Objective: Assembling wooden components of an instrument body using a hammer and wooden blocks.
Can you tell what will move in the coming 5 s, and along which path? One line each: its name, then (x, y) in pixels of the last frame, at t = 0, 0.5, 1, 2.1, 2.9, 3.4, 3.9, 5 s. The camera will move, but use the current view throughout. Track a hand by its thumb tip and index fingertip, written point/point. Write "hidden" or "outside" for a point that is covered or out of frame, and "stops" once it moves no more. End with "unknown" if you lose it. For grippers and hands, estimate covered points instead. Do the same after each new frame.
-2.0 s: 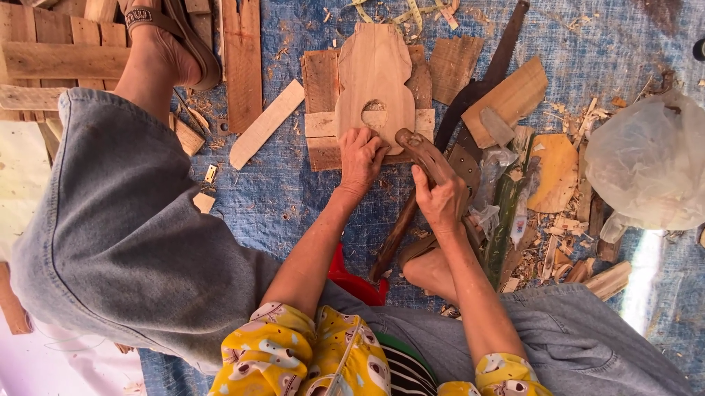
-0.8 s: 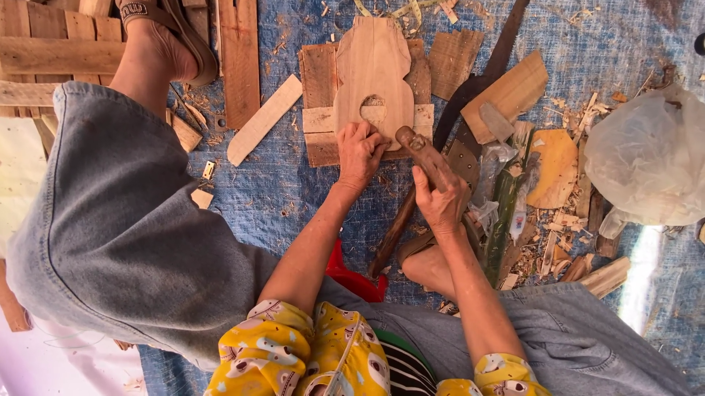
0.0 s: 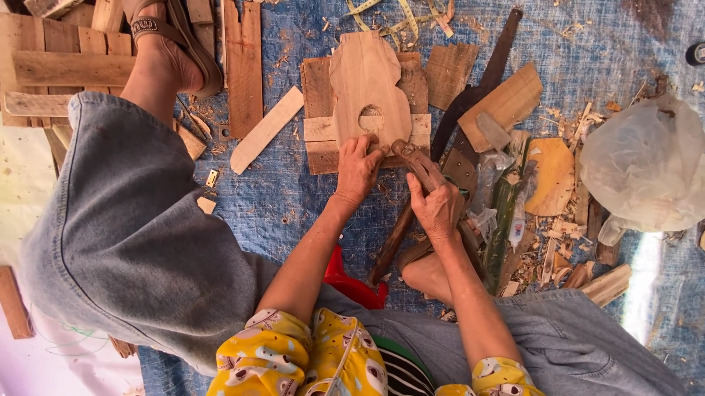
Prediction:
claw hammer with wooden handle: (423, 168) (421, 169) (415, 164) (414, 167) (418, 168) (462, 181) (452, 175) (441, 166)
right hand: (410, 171)/(419, 156) (405, 175)/(420, 165) (399, 165)/(403, 147) (403, 173)/(411, 152) (406, 168)/(414, 148) (457, 182)/(458, 183) (440, 174)/(441, 182) (425, 161)/(427, 152)

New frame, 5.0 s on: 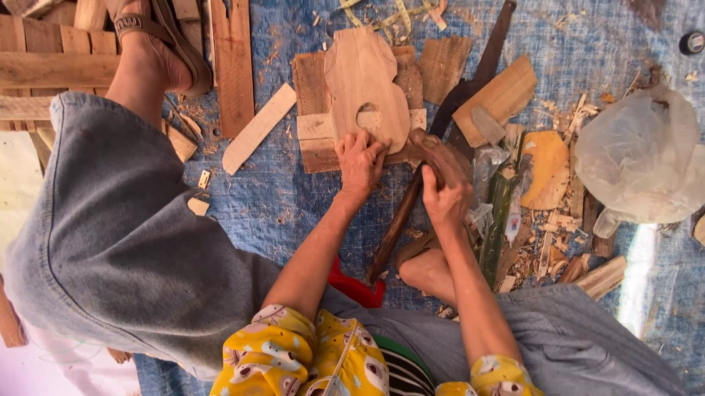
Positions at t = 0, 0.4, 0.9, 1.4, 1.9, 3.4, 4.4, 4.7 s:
claw hammer with wooden handle: (438, 161) (466, 172) (475, 200) stops
left hand: (386, 148)/(383, 150) (390, 147)/(387, 148) (391, 146)/(391, 145) (354, 120)/(330, 97) (359, 109)/(332, 87) (317, 84)/(319, 85) (339, 80)/(330, 73) (337, 85)/(323, 79)
right hand: (422, 156)/(424, 147) (459, 168)/(454, 183) (517, 161)/(519, 170) (475, 133)/(493, 115) (483, 129)/(490, 119) (406, 139)/(407, 132) (392, 147)/(403, 134) (399, 136)/(407, 121)

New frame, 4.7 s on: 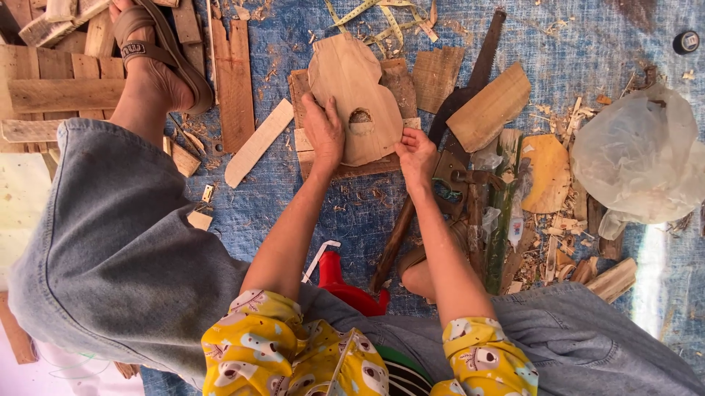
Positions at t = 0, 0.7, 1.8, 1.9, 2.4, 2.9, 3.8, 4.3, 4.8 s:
claw hammer with wooden handle: (475, 207) (475, 207) (475, 207) (475, 207) (475, 207) (475, 207) (475, 167) (422, 165) (419, 158)
left hand: (330, 98)/(317, 93) (338, 93)/(316, 82) (367, 163)/(375, 139) (368, 162)/(375, 139) (367, 163)/(376, 140) (369, 163)/(376, 140) (371, 160)/(373, 142) (376, 157)/(381, 142) (375, 156)/(382, 143)
right hand: (395, 145)/(402, 130) (386, 153)/(397, 142) (405, 155)/(402, 152) (399, 158)/(401, 153) (393, 160)/(400, 152) (396, 158)/(401, 150) (454, 173)/(474, 163) (406, 171)/(421, 157) (402, 156)/(419, 145)

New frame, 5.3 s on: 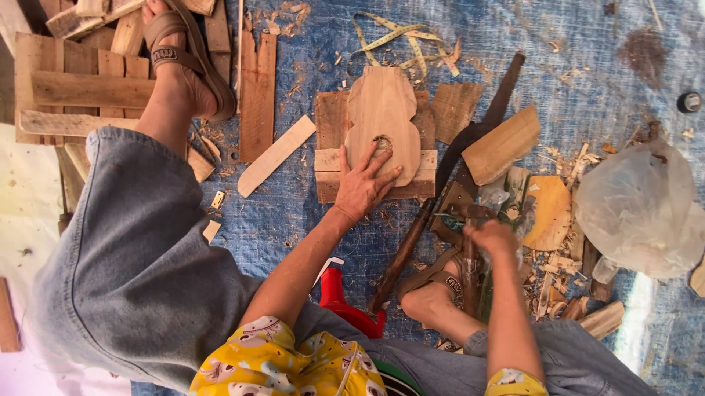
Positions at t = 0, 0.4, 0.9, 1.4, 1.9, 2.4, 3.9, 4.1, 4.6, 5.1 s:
claw hammer with wooden handle: (471, 236) (467, 233) (467, 233) (467, 233) hidden hidden (473, 235) (472, 234) (491, 234) (428, 208)
pale wooden slat with rounded end: (277, 155) (272, 157) (246, 154) (425, 94) (425, 132) (425, 142) (425, 125) stops
left hand: (392, 182)/(401, 171) (397, 189)/(401, 179) (397, 187)/(406, 176) (395, 187)/(404, 175) (397, 185)/(407, 175) (396, 187)/(405, 176) (391, 196)/(404, 178) (390, 196)/(403, 177) (398, 195)/(406, 178) (396, 184)/(402, 169)
right hand: (464, 231)/(481, 240) (289, 135)/(287, 128) (271, 144)/(269, 143) (445, 111)/(442, 98) (434, 103)/(423, 107) (440, 140)/(441, 136) (459, 234)/(475, 236) (459, 235)/(473, 236) (473, 225)/(488, 215) (411, 201)/(417, 189)

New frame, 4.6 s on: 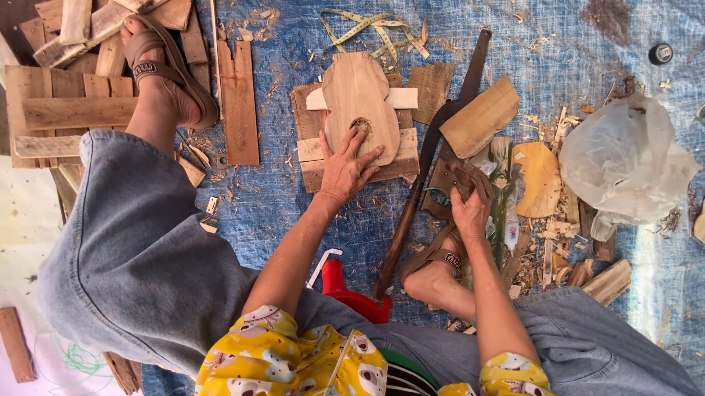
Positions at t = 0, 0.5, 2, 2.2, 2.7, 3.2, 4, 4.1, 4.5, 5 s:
claw hammer with wooden handle: (467, 185) (394, 162) (392, 152) (400, 150) (407, 157) (389, 154) (419, 153) (417, 156) (406, 163) (407, 162)
right hand: (453, 184)/(466, 172) (385, 166)/(390, 154) (380, 159)/(386, 149) (386, 156)/(398, 146) (391, 162)/(404, 149) (380, 165)/(379, 154) (408, 152)/(423, 141) (406, 160)/(420, 149) (391, 165)/(402, 155) (393, 167)/(404, 154)

